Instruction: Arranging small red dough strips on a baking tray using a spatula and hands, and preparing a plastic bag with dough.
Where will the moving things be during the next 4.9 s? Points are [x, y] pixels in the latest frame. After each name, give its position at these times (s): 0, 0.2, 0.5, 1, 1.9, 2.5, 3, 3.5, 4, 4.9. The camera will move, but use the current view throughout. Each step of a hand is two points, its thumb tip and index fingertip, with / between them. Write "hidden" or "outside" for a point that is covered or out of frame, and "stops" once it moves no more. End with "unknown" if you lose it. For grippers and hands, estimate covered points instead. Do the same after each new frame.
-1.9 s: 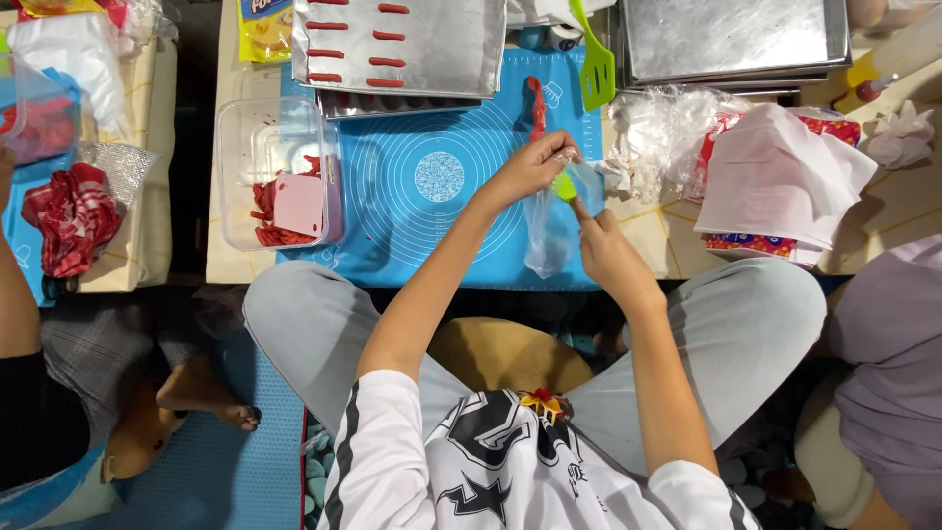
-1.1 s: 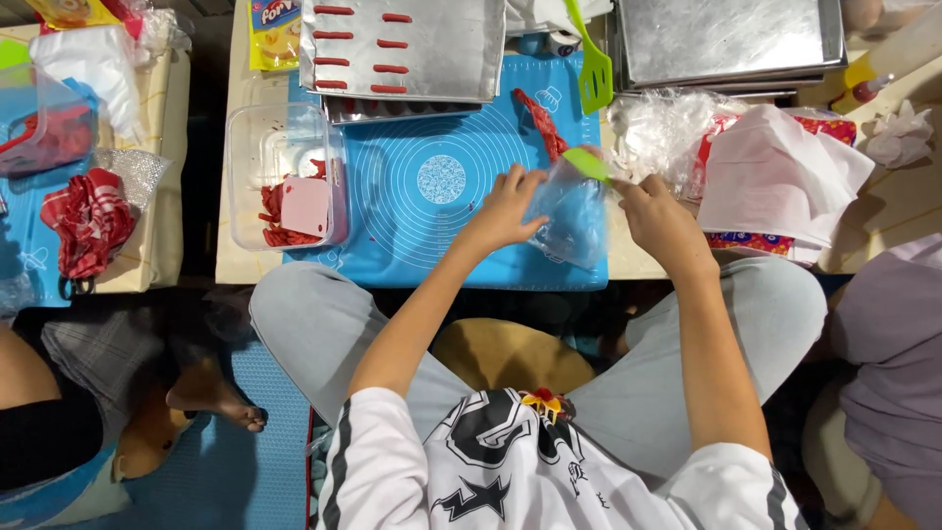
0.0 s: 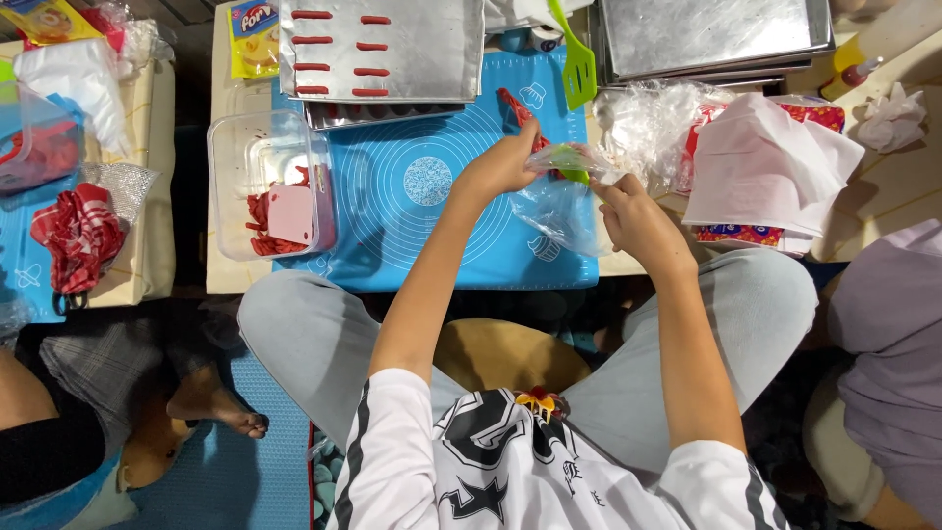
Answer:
small green silicone spoon spatula: [586, 180] [584, 188] [595, 190] [623, 182] [606, 193] [595, 201] [617, 176] [595, 240] [617, 235] [601, 219]
left hand: [532, 171]/[536, 141] [540, 172]/[542, 139] [543, 159]/[548, 124] [619, 150]/[618, 152] [596, 148]/[594, 160] [529, 147]/[541, 140] [531, 143]/[534, 131] [556, 161]/[567, 145] [545, 223]/[542, 173] [574, 259]/[600, 246]
right hand: [599, 207]/[597, 191] [593, 215]/[589, 195] [608, 214]/[603, 192] [635, 226]/[627, 191] [577, 223]/[567, 222] [606, 228]/[597, 203] [630, 209]/[619, 180] [635, 283]/[611, 250] [632, 271]/[619, 235] [604, 239]/[602, 224]

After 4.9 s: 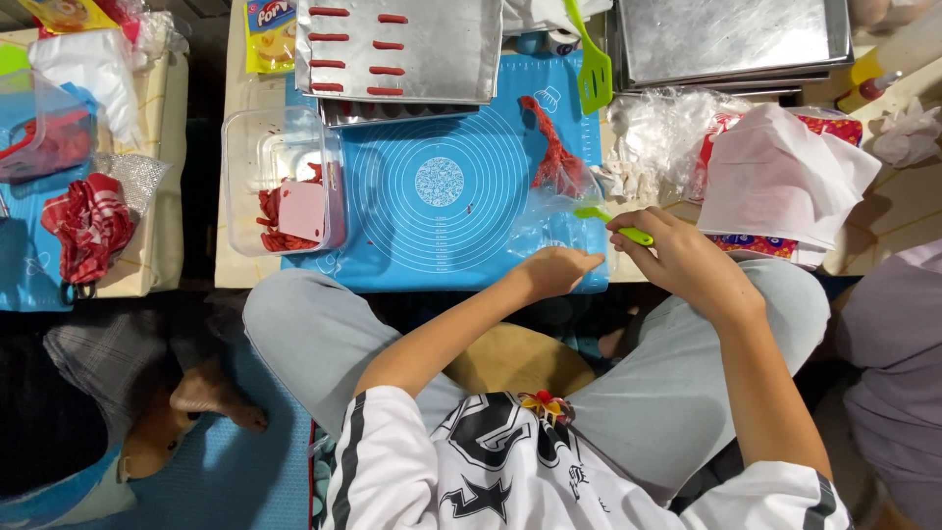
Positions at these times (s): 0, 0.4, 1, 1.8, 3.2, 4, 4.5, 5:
small green silicone spoon spatula: [615, 224] [603, 217] [547, 163] [553, 152] [554, 163] [622, 165] [609, 192] [568, 165]
left hand: [581, 263]/[608, 251] [579, 268]/[608, 256] [587, 266]/[621, 247] [557, 237]/[566, 228] [557, 216]/[548, 153] [507, 189]/[559, 167] [363, 179]/[383, 156] [288, 187]/[292, 166]
right hand: [618, 244]/[616, 228] [612, 228]/[602, 220] [565, 165]/[557, 169] [585, 168]/[584, 162] [571, 171]/[568, 164] [661, 155]/[654, 139] [630, 183]/[625, 170] [567, 164]/[575, 156]

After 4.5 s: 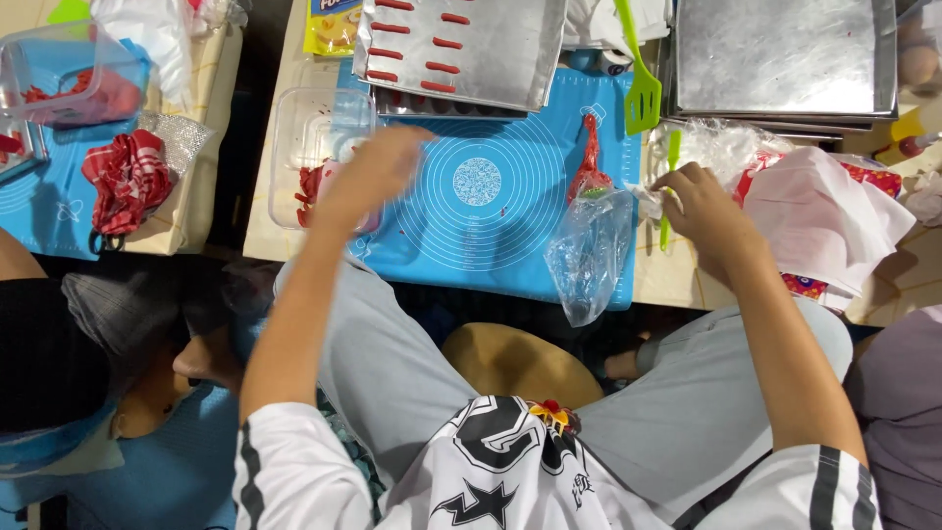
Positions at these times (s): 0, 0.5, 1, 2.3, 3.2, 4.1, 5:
small green silicone spoon spatula: [670, 184] [645, 147] stops
pink dough scraper: [330, 180] [330, 180] [330, 180] [343, 189] [324, 175] [420, 83] [608, 205]
left hand: [410, 159]/[432, 140] [330, 161]/[336, 142] [327, 158]/[329, 131] [324, 192]/[334, 160] [300, 170]/[300, 158] [419, 132]/[408, 115] [598, 261]/[601, 239]
right hand: [665, 199]/[661, 185] [606, 172]/[614, 165] [591, 195]/[603, 179] [770, 117]/[777, 90] outside unknown

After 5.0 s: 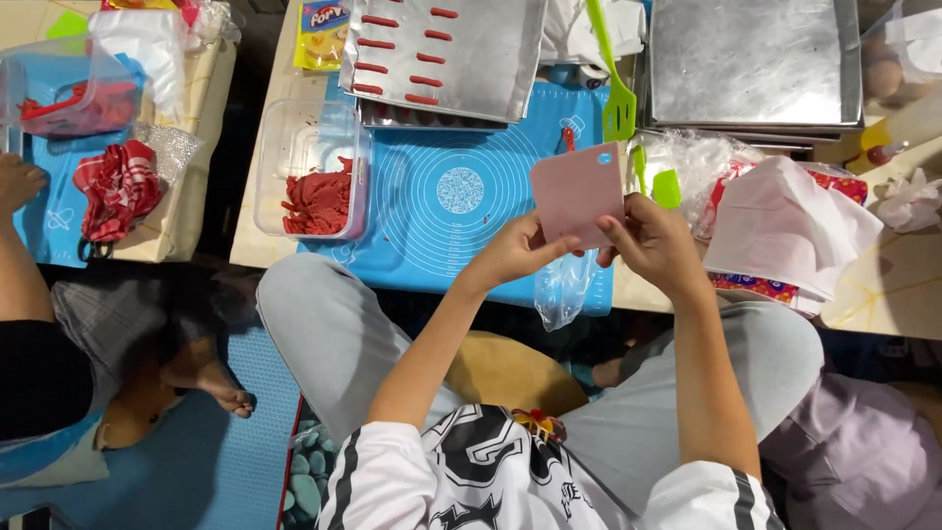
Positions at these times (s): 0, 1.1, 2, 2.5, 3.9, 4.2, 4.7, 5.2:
clear piping bag with red dough: [565, 265] [565, 265] [559, 212] [557, 221] [549, 212] [550, 210] [552, 208] [554, 196]
pink dough scraper: [578, 196] [655, 162] [696, 170] [640, 186] [584, 206] [550, 224] [545, 220] [535, 218]
left hand: [571, 250]/[574, 228] [313, 159]/[319, 160] [563, 173]/[571, 173] [536, 284]/[554, 259] [543, 259]/[542, 252] [569, 281]/[548, 258] [555, 306]/[559, 261] [554, 301]/[561, 254]
right hand: [599, 220]/[615, 232] [663, 191]/[666, 192] [703, 199]/[713, 164] [645, 181]/[657, 175] [602, 213]/[602, 200] [574, 218]/[561, 207] [581, 222]/[562, 215] [564, 228]/[552, 217]

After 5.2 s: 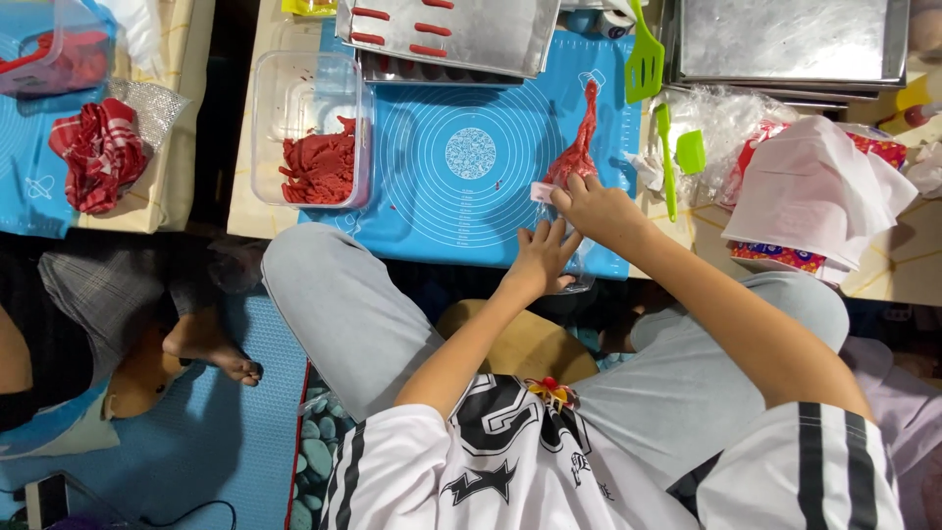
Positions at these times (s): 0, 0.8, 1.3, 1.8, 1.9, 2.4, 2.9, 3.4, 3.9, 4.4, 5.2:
clear piping bag with red dough: [573, 171] [571, 179] [575, 170] [576, 168] [577, 166] [575, 151] [562, 159] [567, 150] [570, 159] [565, 158] [561, 159]
pink dough scraper: [551, 193] [568, 191] [562, 194] [558, 196] [557, 194] [553, 162] [575, 150] [551, 159] [544, 179] [545, 181] [535, 175]
left hand: [568, 280]/[576, 231] [561, 256]/[580, 219] [562, 244]/[563, 245] [556, 250]/[554, 257] [561, 251]/[555, 259] [559, 247]/[570, 243] [563, 176]/[535, 140] [528, 217]/[534, 200] [547, 224]/[544, 228] [545, 223]/[541, 235] [540, 234]/[543, 240]
right hand: [581, 204]/[569, 192] [597, 206]/[587, 187] [592, 204]/[570, 190] [575, 200]/[558, 190] [575, 198]/[558, 187] [581, 171]/[567, 162] [603, 163]/[598, 147] [581, 167]/[579, 163] [569, 189]/[561, 184] [567, 193]/[558, 187] [562, 186]/[551, 177]

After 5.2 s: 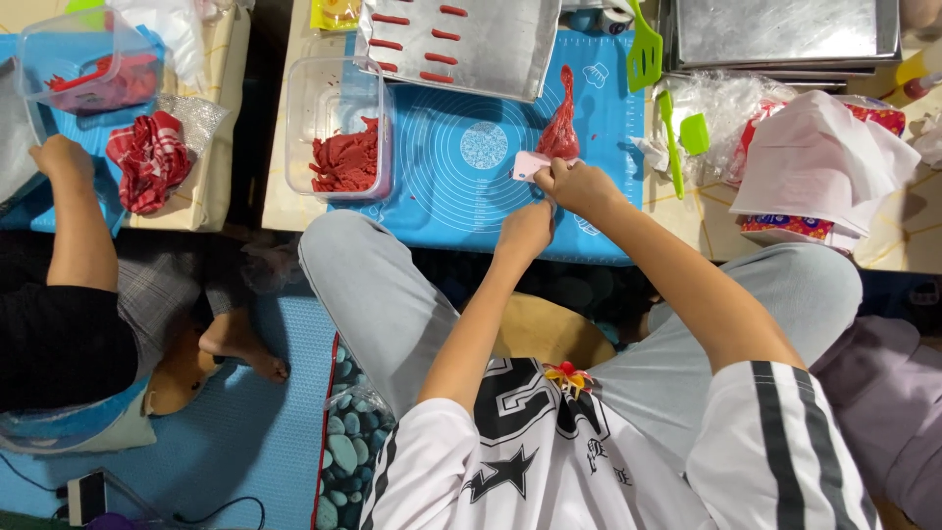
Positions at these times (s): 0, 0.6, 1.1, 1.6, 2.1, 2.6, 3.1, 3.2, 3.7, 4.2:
clear piping bag with red dough: [558, 147] [561, 114] [560, 143] [560, 148] [560, 145] [563, 141] [566, 140] [565, 138] stops
pink dough scraper: [536, 168] [565, 146] [558, 130] [569, 116] [551, 185] [541, 162] [540, 172] [538, 169] [534, 169] [530, 161]
left hand: [541, 221]/[544, 227] [550, 202]/[545, 217] [549, 212]/[546, 213] [549, 216]/[545, 229] [551, 225]/[549, 234] [542, 226]/[546, 222] [536, 221]/[543, 217] [540, 219]/[542, 220] [541, 211]/[540, 222] [536, 211]/[538, 217]
right hand: [562, 178]/[551, 169] [570, 163]/[554, 145] [586, 141]/[566, 126] [595, 131]/[585, 121] [568, 190]/[551, 184] [576, 169]/[556, 163] [573, 176]/[557, 174] [571, 176]/[555, 172] [567, 176]/[550, 170] [569, 170]/[546, 164]

